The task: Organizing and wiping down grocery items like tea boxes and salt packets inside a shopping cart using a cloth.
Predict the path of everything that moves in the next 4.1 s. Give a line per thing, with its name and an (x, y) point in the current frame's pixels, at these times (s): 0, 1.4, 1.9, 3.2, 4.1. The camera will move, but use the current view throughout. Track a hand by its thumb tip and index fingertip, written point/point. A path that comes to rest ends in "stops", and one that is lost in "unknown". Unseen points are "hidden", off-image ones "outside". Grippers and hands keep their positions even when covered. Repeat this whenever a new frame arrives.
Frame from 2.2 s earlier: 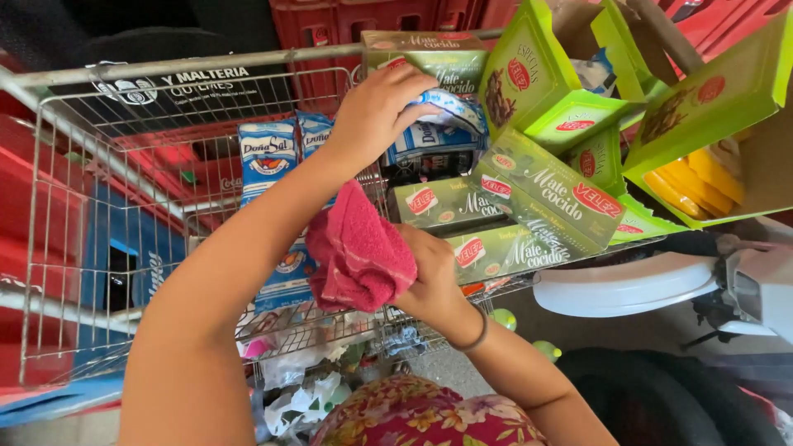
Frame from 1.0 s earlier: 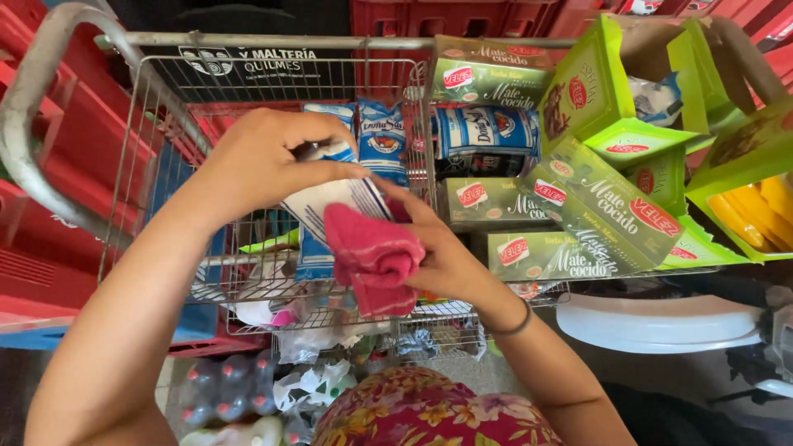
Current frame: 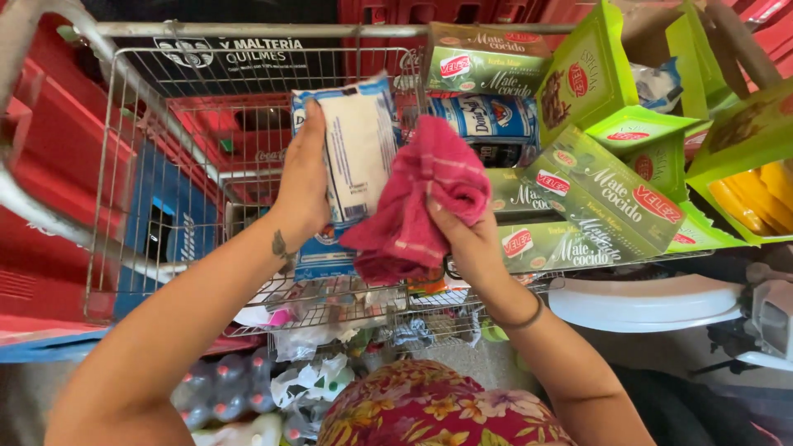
pink cloth: (419, 201) (357, 224) (324, 152) (361, 187) (422, 134)
blue and white salt packet: (351, 146) (274, 105) (290, 146) (304, 98) (318, 143)
left hand: (319, 103)/(354, 115) (199, 73)/(244, 52) (254, 88)/(294, 80) (258, 99)/(286, 88) (263, 94)/(347, 92)
right hand: (430, 197)/(432, 187) (388, 214)/(346, 196) (315, 120)/(306, 57) (351, 181)/(367, 129) (426, 96)/(483, 42)

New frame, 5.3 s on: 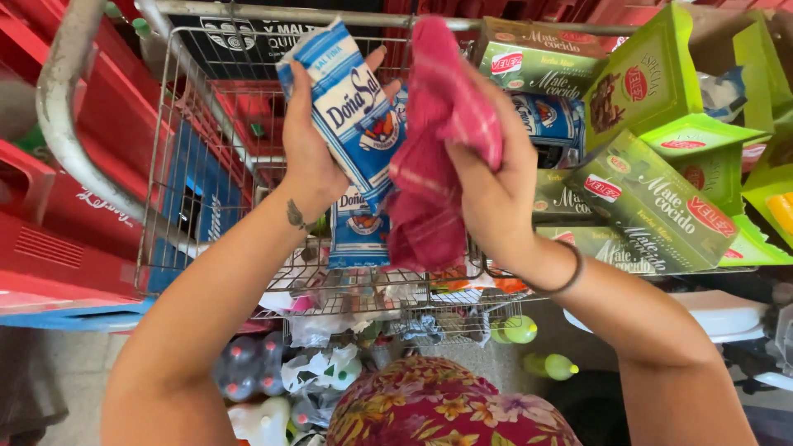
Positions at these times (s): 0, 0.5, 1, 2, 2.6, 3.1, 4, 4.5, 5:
pink cloth: (440, 146) (393, 149) (397, 184) (379, 196) (424, 186) (419, 168) (398, 112) (406, 198) (411, 135)
blue and white salt packet: (351, 109) (336, 114) (319, 92) (314, 85) (355, 108) (381, 118) (390, 179) (357, 107) (369, 131)
left hand: (295, 66)/(352, 41) (304, 74)/(354, 72) (259, 64)/(298, 31) (254, 60)/(305, 26) (297, 62)/(367, 37) (376, 91)/(445, 123) (366, 98)/(419, 116) (314, 72)/(371, 56) (341, 84)/(391, 87)
right hand: (452, 134)/(472, 73) (375, 113)/(378, 72) (395, 180)/(397, 146) (385, 223)/(371, 168) (396, 165)/(405, 118) (408, 174)/(425, 142) (398, 135)/(393, 73) (435, 221)/(409, 172) (403, 124)/(405, 77)

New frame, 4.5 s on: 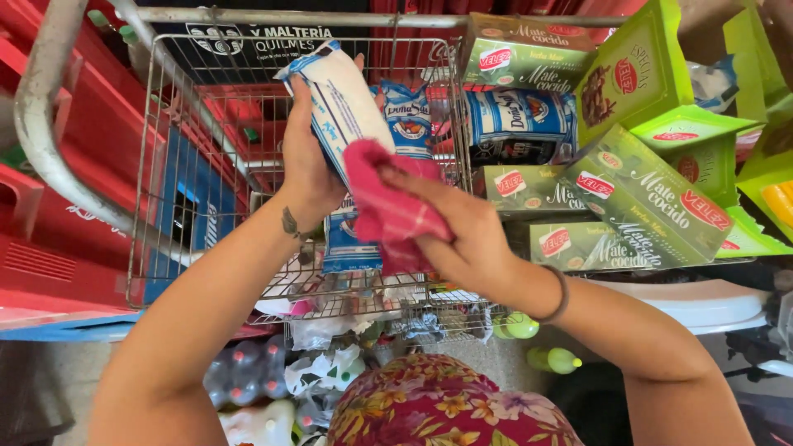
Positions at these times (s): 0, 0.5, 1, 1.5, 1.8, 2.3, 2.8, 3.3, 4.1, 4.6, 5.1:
pink cloth: (394, 204) (398, 139) (391, 210) (427, 217) (433, 216) (433, 213) (433, 213) (435, 211) (439, 214) (442, 210) (440, 206)
blue and white salt packet: (343, 111) (362, 136) (297, 113) (307, 143) (293, 134) (305, 133) (302, 130) (296, 136) (310, 137) (333, 135) (332, 132)
left hand: (296, 78)/(356, 60) (325, 89)/(376, 91) (245, 74)/(287, 58) (269, 90)/(285, 110) (256, 74)/(270, 93) (290, 97)/(250, 111) (277, 115)/(275, 125) (278, 107)/(269, 121) (285, 116)/(274, 118) (342, 129)/(332, 91) (344, 132)/(337, 100)
right hand: (425, 227)/(395, 178) (389, 128)/(390, 80) (410, 216)/(397, 189) (447, 220)/(440, 198) (450, 227)/(442, 207) (448, 230)/(442, 201) (447, 229)/(441, 201) (449, 228)/(443, 200) (451, 227)/(448, 200) (458, 225)/(450, 193) (451, 223)/(450, 192)

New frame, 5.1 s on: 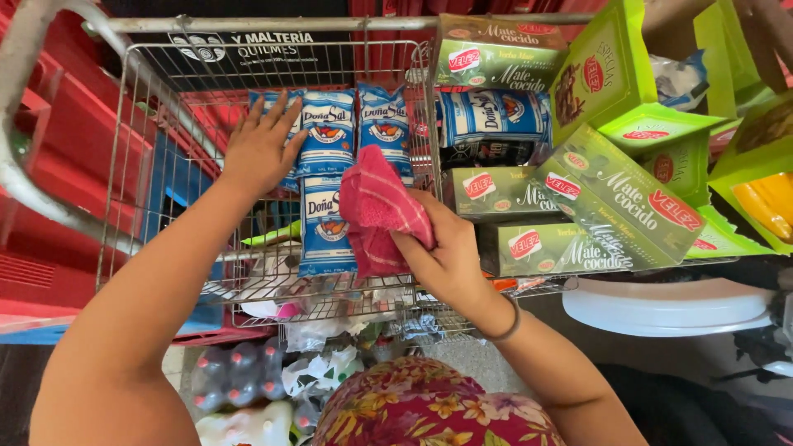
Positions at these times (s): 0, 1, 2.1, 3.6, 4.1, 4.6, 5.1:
pink cloth: (380, 211) (448, 209) (447, 206) (420, 207) (438, 146) (325, 177) (396, 164)
blue and white salt packet: (278, 136) (260, 138) stops
blue and white salt packet: (493, 116) (513, 115) (515, 117) (287, 116) (344, 150) (296, 121) (288, 141)
left hand: (305, 135)/(299, 103) (493, 115)/(494, 106) (483, 120)/(488, 112) (244, 70)/(302, 65) (346, 144)/(351, 130) (267, 104)/(306, 96) (254, 102)/(319, 100)
right hand: (392, 227)/(390, 196) (454, 212)/(474, 199) (452, 204)/(471, 190) (440, 208)/(457, 189) (460, 129)/(503, 90) (328, 212)/(307, 165) (416, 151)/(425, 118)

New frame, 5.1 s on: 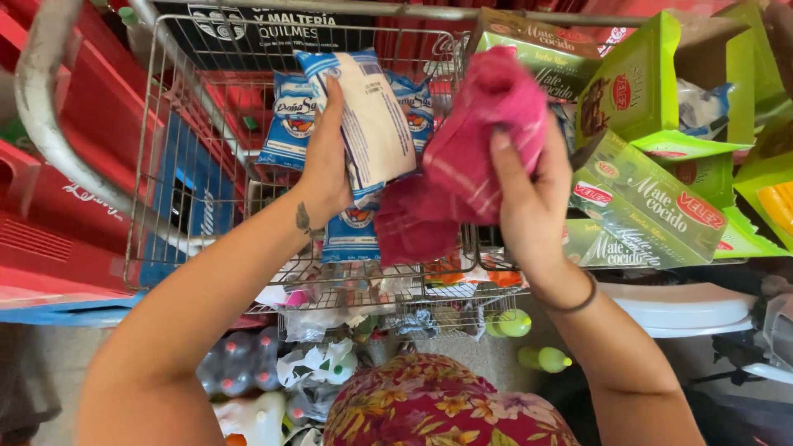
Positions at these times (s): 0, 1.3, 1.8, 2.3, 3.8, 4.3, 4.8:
pink cloth: (473, 149) (412, 184) (378, 98) (370, 175) (442, 130) (401, 128) (433, 150)
blue and white salt packet: (365, 121) (349, 108) (362, 144) (318, 92) (346, 102) (365, 87) (393, 127)
left hand: (332, 81)/(385, 84) (297, 72)/(352, 74) (323, 79)/(358, 70) (265, 68)/(295, 55) (290, 68)/(333, 62) (293, 59)/(347, 60) (391, 80)/(376, 94)
right hand: (499, 136)/(507, 104) (432, 181)/(419, 160) (365, 94)/(364, 57) (372, 192)/(362, 157) (460, 122)/(452, 117) (376, 175)/(417, 111) (403, 142)/(421, 123)

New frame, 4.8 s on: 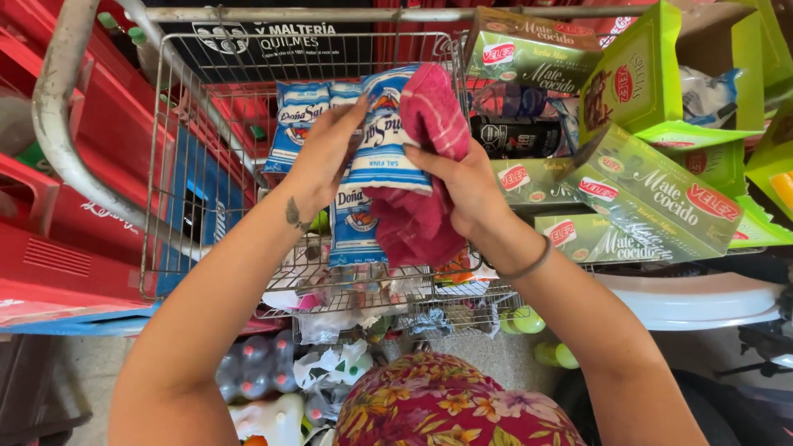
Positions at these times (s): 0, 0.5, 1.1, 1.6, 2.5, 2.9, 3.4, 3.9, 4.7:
pink cloth: (428, 155) (434, 150) (364, 116) (402, 175) (340, 161) (374, 211) (380, 90) (369, 154) (425, 207)
blue and white salt packet: (387, 134) (360, 130) (365, 165) (327, 106) (322, 79) (323, 100) (360, 141) (317, 77) (280, 107)
left hand: (380, 89)/(370, 102) (331, 86)/(333, 112) (325, 85)/(349, 108) (279, 71)/(311, 77) (282, 72)/(324, 79) (268, 66)/(316, 73) (351, 97)/(367, 94) (272, 64)/(308, 60) (268, 44)/(283, 76)
right hand: (397, 149)/(414, 129) (432, 134)/(440, 121) (359, 138)/(357, 78) (424, 206)/(417, 219) (351, 214)/(324, 161) (439, 229)/(400, 227) (382, 103)/(369, 100) (369, 208)/(352, 190) (444, 201)/(437, 203)

